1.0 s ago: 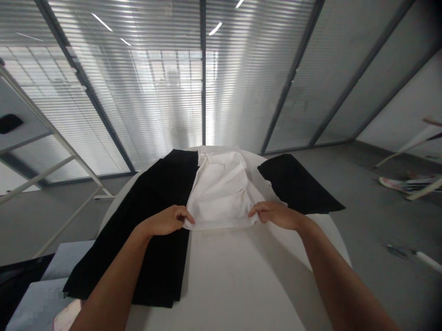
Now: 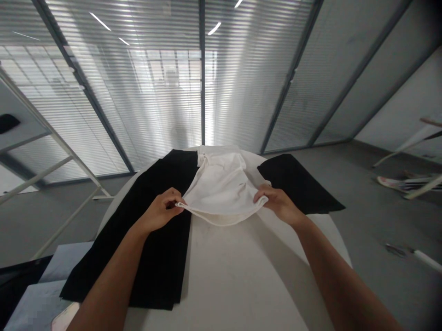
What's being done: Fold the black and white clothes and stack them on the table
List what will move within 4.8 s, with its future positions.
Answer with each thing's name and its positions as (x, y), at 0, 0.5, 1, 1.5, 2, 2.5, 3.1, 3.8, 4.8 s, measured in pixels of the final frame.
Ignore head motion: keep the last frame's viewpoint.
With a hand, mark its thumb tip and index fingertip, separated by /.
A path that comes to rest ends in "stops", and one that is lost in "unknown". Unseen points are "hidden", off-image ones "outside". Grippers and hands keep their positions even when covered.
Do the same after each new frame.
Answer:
white garment: (221, 188) (221, 206) (221, 207) (223, 208) stops
left hand: (184, 208)/(185, 208) (192, 221)/(189, 228) (192, 210)/(190, 215) (208, 181)/(201, 187) (202, 182)/(199, 182) (204, 194)/(195, 192) (199, 188)/(204, 172) (198, 187)/(203, 177) (201, 182)/(197, 171)
right hand: (256, 202)/(255, 203) (253, 205)/(251, 207) (251, 215)/(248, 202) (250, 202)/(252, 201) (249, 211)/(247, 187) (250, 198)/(247, 188) (248, 194)/(244, 191) (247, 195)/(246, 188) (252, 192)/(253, 177)

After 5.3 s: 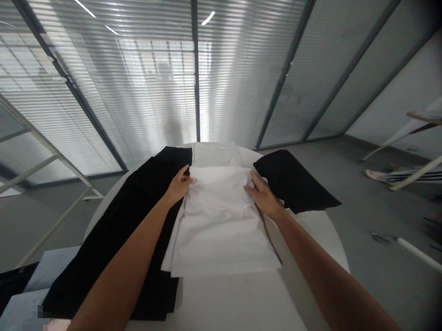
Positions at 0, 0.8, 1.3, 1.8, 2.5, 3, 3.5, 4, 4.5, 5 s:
left hand: (194, 180)/(190, 167) (196, 186)/(192, 172) (193, 188)/(183, 180) (252, 271)/(245, 258) (237, 268)/(234, 254) (188, 229)/(172, 236) (179, 241)/(165, 250) (176, 281)/(161, 272) (160, 266)/(164, 264) (171, 265)/(157, 264)
right hand: (246, 185)/(250, 170) (250, 192)/(251, 178) (252, 193)/(251, 181) (249, 186)/(247, 180) unknown

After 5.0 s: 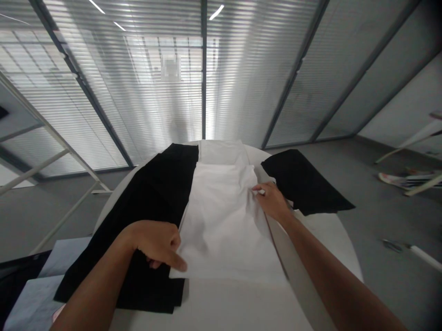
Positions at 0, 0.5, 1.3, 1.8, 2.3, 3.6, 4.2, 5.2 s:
white garment: (224, 212) (224, 214) (226, 230) (226, 231) (227, 231) (228, 234) stops
left hand: (180, 260)/(166, 259) (196, 224)/(181, 232) (198, 211)/(186, 223) (196, 208)/(185, 220) (194, 211)/(182, 217) (195, 208)/(185, 217) (193, 207)/(181, 220) (193, 201)/(188, 206)
right hand: (260, 194)/(253, 190) (258, 194)/(258, 185) (260, 198)/(256, 195) (259, 200)/(255, 195) (260, 201)/(255, 192) (256, 206)/(254, 201) (261, 214)/(257, 208) (256, 200)/(255, 200)

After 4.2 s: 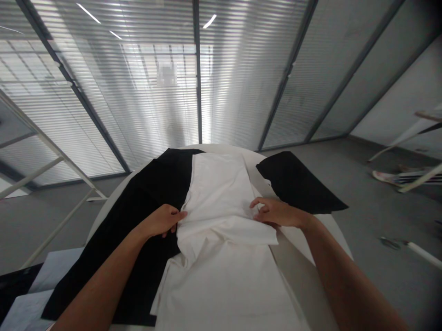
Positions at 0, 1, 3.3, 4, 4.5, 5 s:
white garment: (224, 241) (223, 240) (223, 227) (222, 221) (221, 219) (220, 211)
left hand: (188, 213)/(176, 226) (188, 207)/(184, 212) (200, 166)/(195, 166) (200, 166)/(196, 165) (197, 163)/(197, 162) (191, 155)/(188, 153)
right hand: (256, 218)/(252, 211) (251, 203)/(250, 204) (240, 164)/(240, 163) (235, 165)/(239, 165) (239, 160)/(240, 159) (243, 153)/(244, 153)

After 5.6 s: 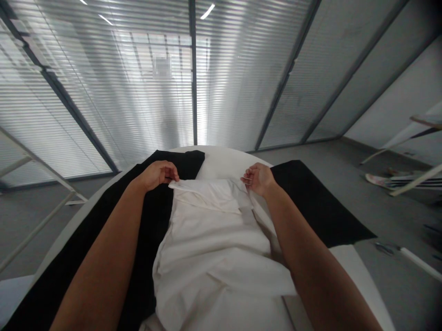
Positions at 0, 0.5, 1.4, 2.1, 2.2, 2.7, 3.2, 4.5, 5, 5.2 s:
white garment: (218, 256) (218, 256) (219, 257) (218, 252) (217, 253) (217, 253) (218, 253) (214, 242) (215, 245) (215, 250)
left hand: (174, 167)/(176, 174) (179, 193)/(192, 182) (198, 187)/(196, 180) (188, 177)/(185, 176) (188, 177)/(184, 176) (186, 182)/(183, 177) (184, 180)/(181, 176) (175, 159)/(174, 156) (175, 173)/(174, 164) (172, 179)/(175, 177)
right hand: (250, 169)/(250, 172) (238, 178)/(238, 175) (241, 184)/(238, 180) (226, 183)/(227, 173) (230, 182)/(234, 173) (239, 182)/(239, 178) (237, 177)/(237, 177) (240, 161)/(242, 162) (248, 168)/(246, 167) (248, 164)/(243, 169)

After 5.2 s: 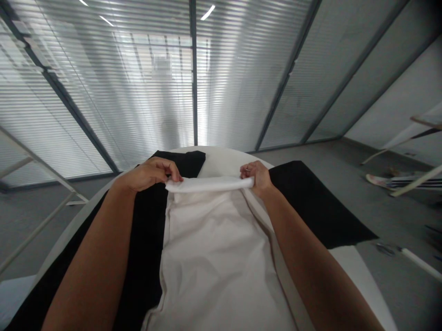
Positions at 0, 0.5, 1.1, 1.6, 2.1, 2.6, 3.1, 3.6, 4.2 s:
left hand: (173, 180)/(176, 178) (183, 185)/(177, 191) (182, 187)/(180, 185) (182, 180)/(178, 180) (181, 171)/(176, 171) (180, 172)/(175, 175) (188, 169)/(185, 158) (189, 178)/(183, 167) (187, 178)/(182, 169)
right hand: (249, 165)/(244, 170) (233, 179)/(236, 179) (236, 186)/(237, 180) (234, 175)/(235, 174) (238, 167)/(238, 165) (237, 170)/(237, 165) (221, 177)/(221, 166) (225, 178)/(231, 170) (226, 178)/(230, 170)

